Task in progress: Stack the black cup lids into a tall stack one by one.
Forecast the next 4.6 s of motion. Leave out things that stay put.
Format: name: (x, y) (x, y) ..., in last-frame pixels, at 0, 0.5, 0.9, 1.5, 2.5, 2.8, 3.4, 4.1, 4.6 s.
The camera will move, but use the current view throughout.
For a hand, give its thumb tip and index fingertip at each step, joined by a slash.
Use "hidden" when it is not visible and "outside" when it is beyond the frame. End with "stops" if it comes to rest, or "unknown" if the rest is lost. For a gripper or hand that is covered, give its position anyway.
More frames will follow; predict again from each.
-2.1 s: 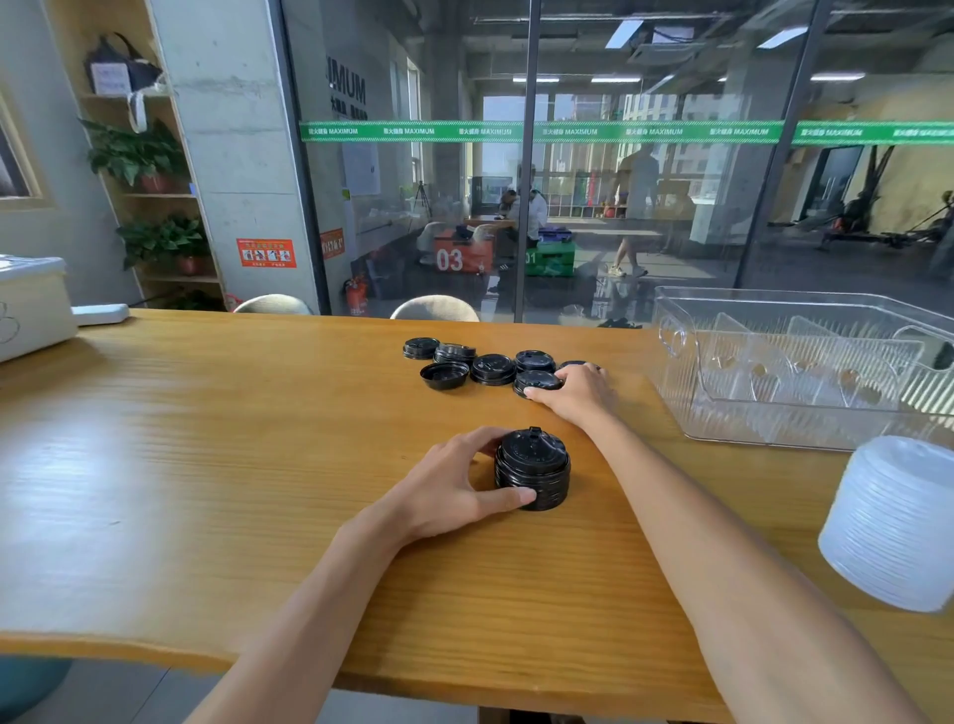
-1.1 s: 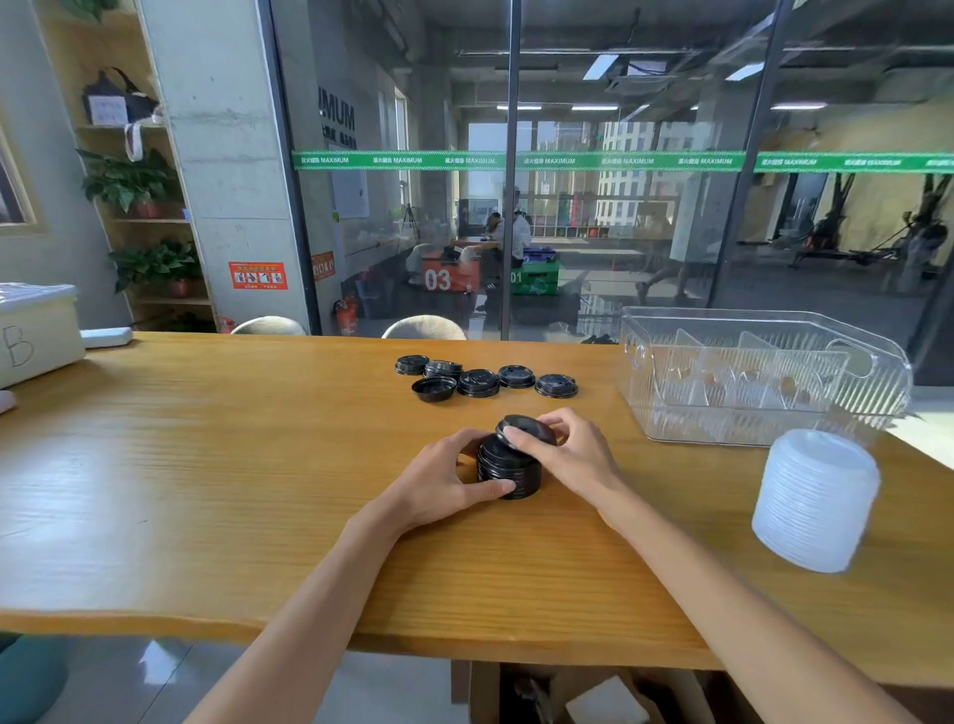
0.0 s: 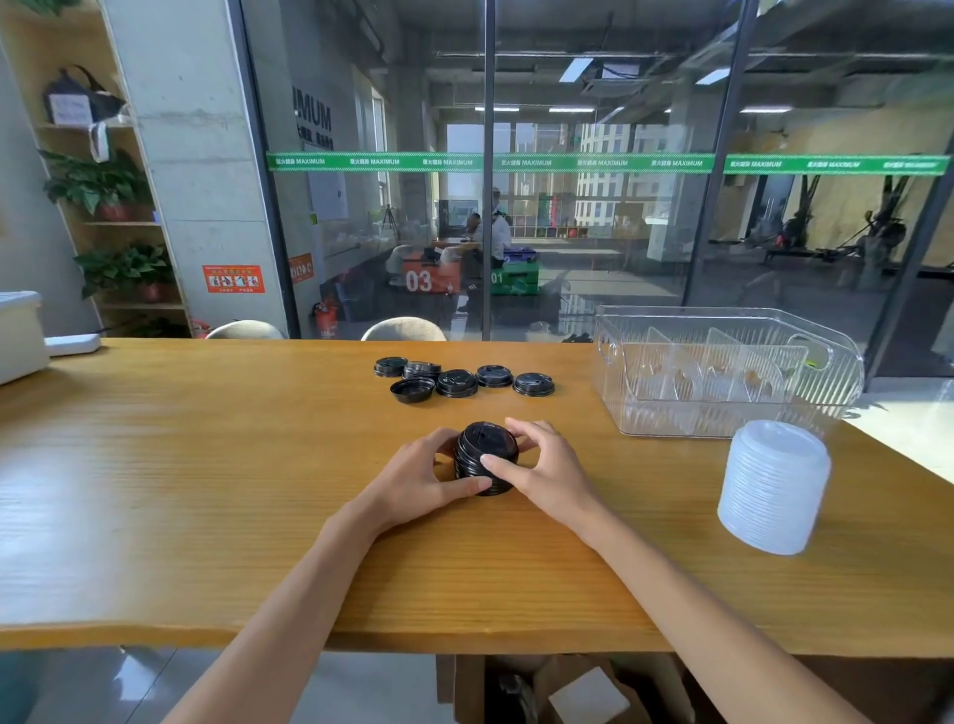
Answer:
left hand: (491, 479)/(469, 431) (491, 481)/(468, 437) (496, 483)/(478, 416) (498, 478)/(483, 423) (491, 459)/(478, 432) (493, 459)/(478, 424) (492, 455)/(477, 427) (500, 465)/(481, 429) (505, 480)/(478, 429)
right hand: (484, 458)/(505, 420) (464, 456)/(517, 440) (457, 441)/(521, 436) (501, 457)/(511, 427) (502, 460)/(510, 453) (505, 457)/(511, 431) (505, 459)/(510, 445) (505, 458)/(511, 430) (502, 459)/(510, 432)

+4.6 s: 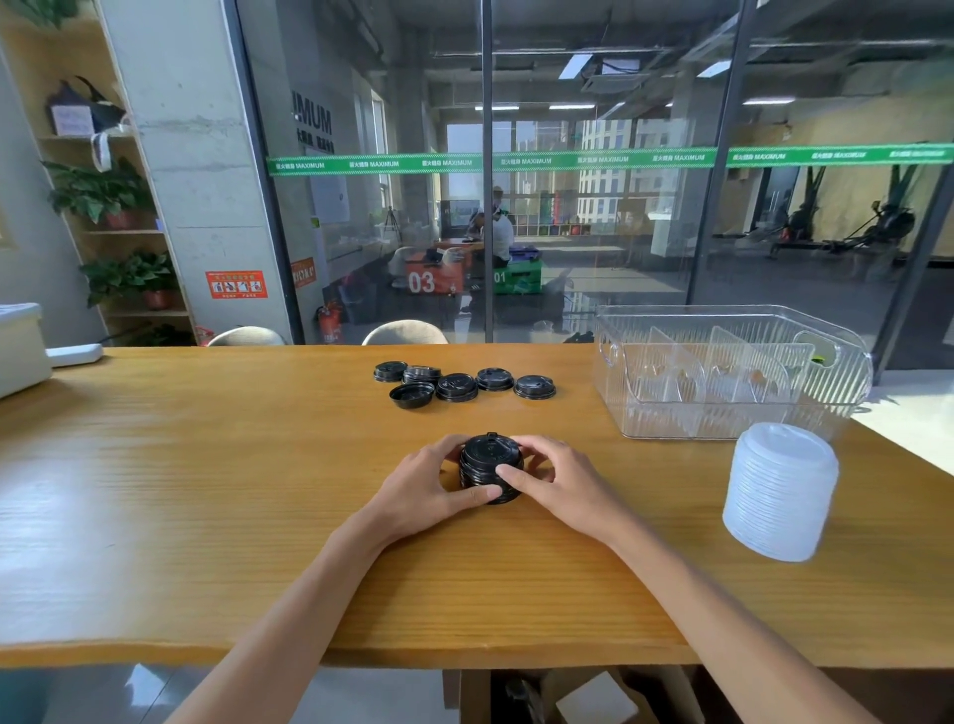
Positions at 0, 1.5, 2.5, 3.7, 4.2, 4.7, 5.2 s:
black cup lid: (490, 451) (454, 432) (454, 432) hidden hidden hidden hidden
black cup lid: (456, 384) (455, 382) (464, 378) (473, 414) stops
left hand: (504, 488)/(477, 435) (465, 457)/(436, 416) (464, 456)/(434, 415) (478, 461)/(445, 398) (475, 440)/(445, 392) (472, 441)/(453, 399) (450, 433)/(441, 398)
right hand: (501, 467)/(509, 437) (445, 391)/(480, 380) (453, 388)/(479, 380) (449, 424)/(502, 415) (453, 411)/(493, 406) (485, 439)/(488, 395) (466, 434)/(497, 416)

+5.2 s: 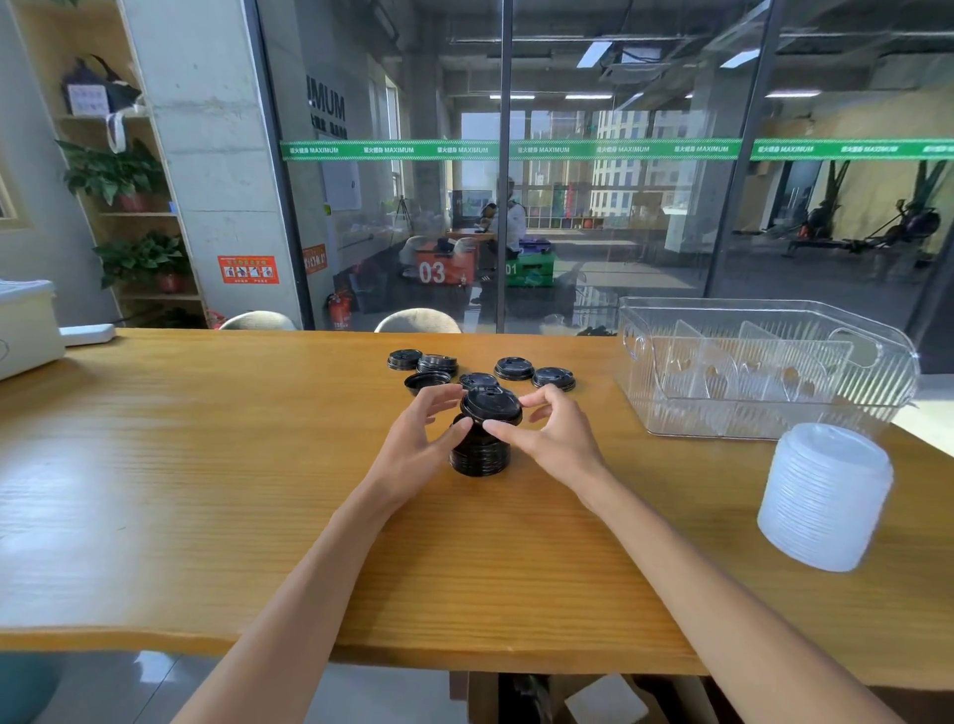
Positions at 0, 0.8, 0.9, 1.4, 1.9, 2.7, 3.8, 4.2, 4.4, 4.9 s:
black cup lid: (490, 405) (482, 423) stops
left hand: (470, 424)/(461, 387) (471, 436)/(461, 404) (474, 435)/(461, 405) (467, 432)/(459, 412) (469, 432)/(453, 416) (474, 436)/(454, 406) (485, 456)/(457, 410) stops
right hand: (486, 425)/(519, 408) (466, 441)/(515, 426) (467, 442)/(515, 427) (484, 435)/(496, 407) (486, 434)/(499, 409) (487, 436)/(500, 414) (496, 422)/(508, 409) (539, 383)/(559, 373) (539, 395)/(568, 373) (531, 385)/(580, 376)

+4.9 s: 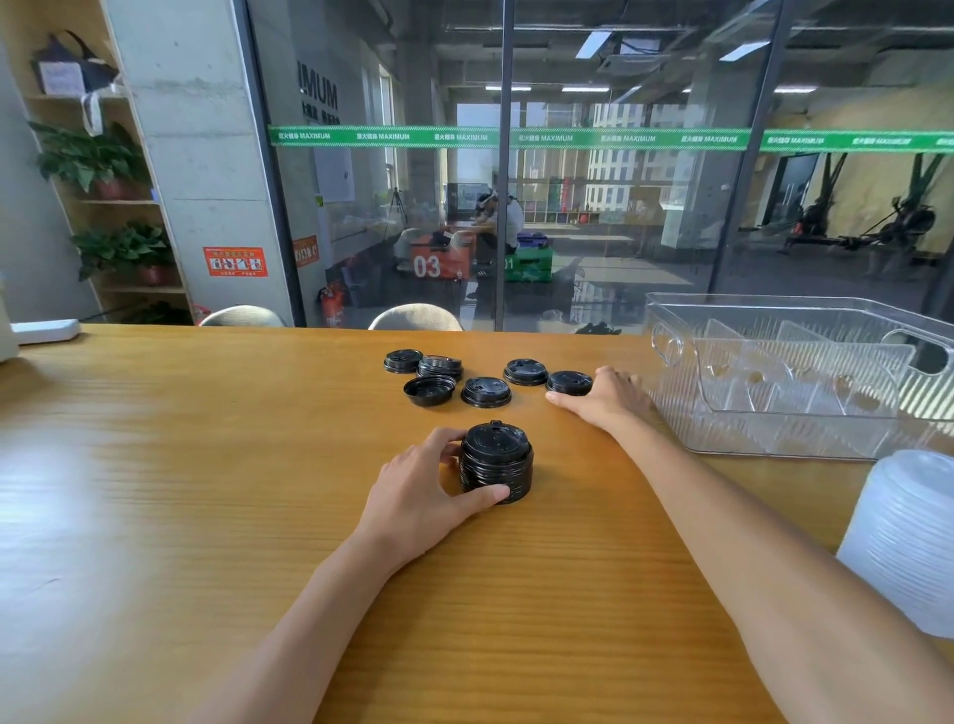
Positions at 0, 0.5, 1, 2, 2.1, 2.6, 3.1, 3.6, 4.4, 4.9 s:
black cup lid: (569, 384) (565, 382) (570, 384) (559, 396) (549, 404) (527, 418) (507, 447) stops
left hand: (509, 484)/(468, 422) (508, 483)/(467, 423) (509, 483)/(468, 423) (509, 484)/(467, 422) (512, 488)/(470, 421) (513, 495)/(469, 432) (513, 496)/(468, 433) (514, 496)/(473, 436) (509, 460)/(486, 414) (511, 457)/(493, 420)
right hand: (547, 393)/(601, 381) (555, 394)/(581, 383) (553, 388)/(578, 382) (550, 407)/(586, 358) (542, 417)/(574, 360) (527, 427)/(547, 366) (516, 460)/(521, 401) (512, 459)/(504, 407) (521, 460)/(532, 403) (521, 460)/(530, 417)

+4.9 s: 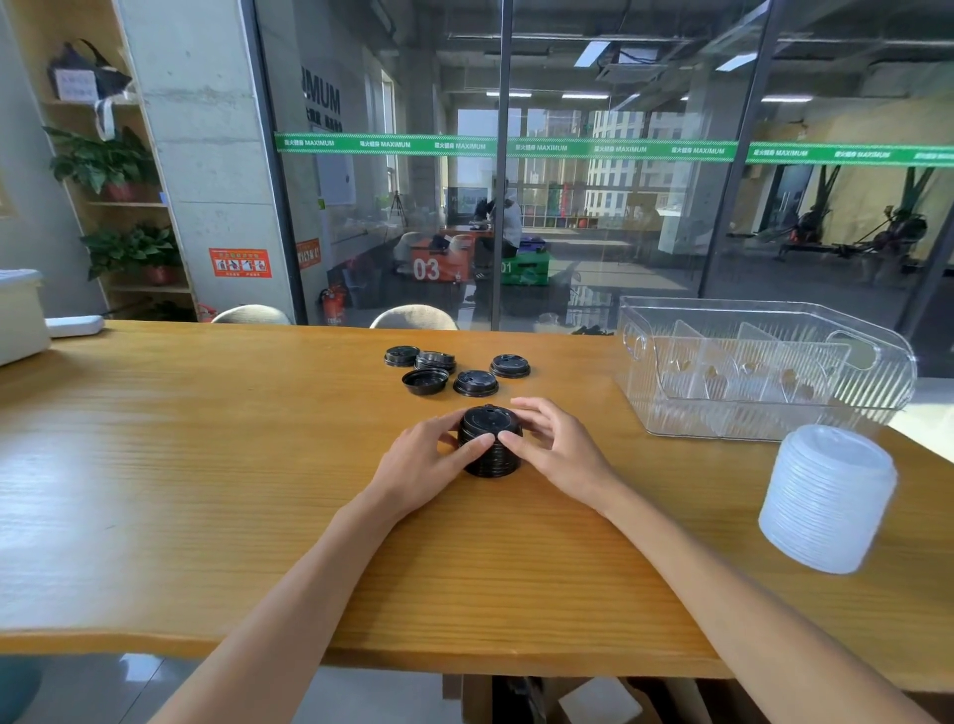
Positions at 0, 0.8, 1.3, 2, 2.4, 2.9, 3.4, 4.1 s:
left hand: (492, 431)/(479, 403) (493, 437)/(480, 406) (492, 437)/(482, 408) (498, 463)/(472, 407) stops
right hand: (501, 435)/(511, 401) (502, 443)/(510, 408) (505, 436)/(511, 411) (521, 418)/(521, 407) (508, 405)/(516, 383) (483, 401)/(500, 369) (475, 395)/(485, 360) (466, 399)/(481, 361)

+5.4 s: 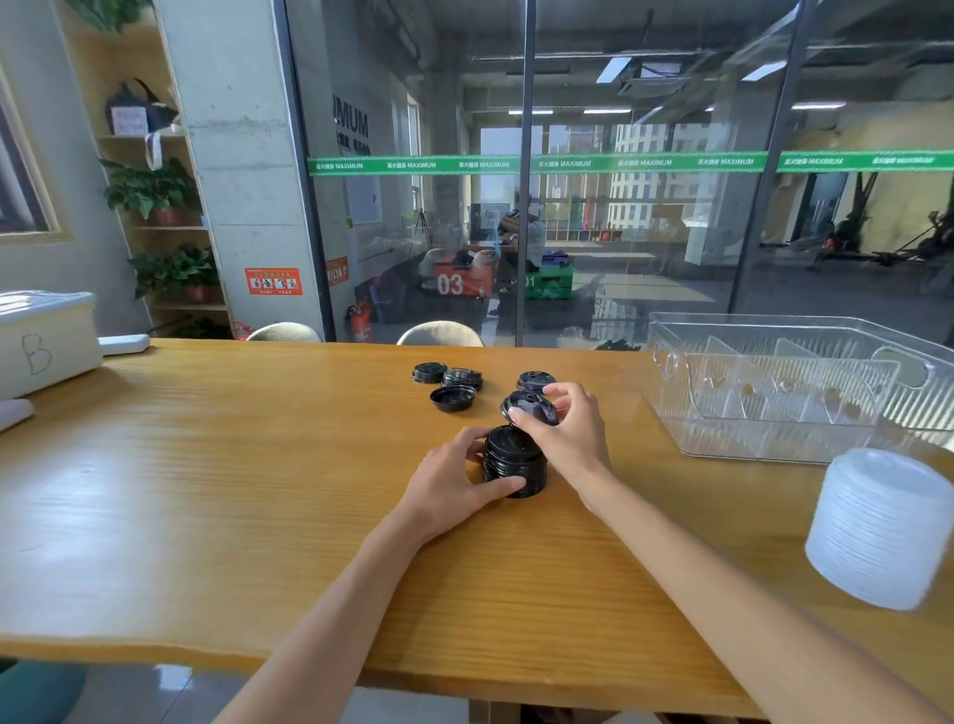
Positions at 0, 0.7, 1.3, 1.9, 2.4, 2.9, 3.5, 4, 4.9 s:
black cup lid: (529, 409) (516, 438) stops
left hand: (523, 478)/(492, 423) (521, 480)/(491, 427) (521, 482)/(497, 414) (516, 481)/(503, 427) (523, 462)/(505, 424) (518, 454)/(508, 426) stops
right hand: (511, 411)/(542, 391) (494, 441)/(527, 410) (489, 440)/(529, 407) (487, 445)/(530, 424) (532, 453)/(539, 432) (535, 458)/(540, 437) (535, 457)/(538, 435) (538, 453)/(540, 432) (545, 400)/(566, 385)

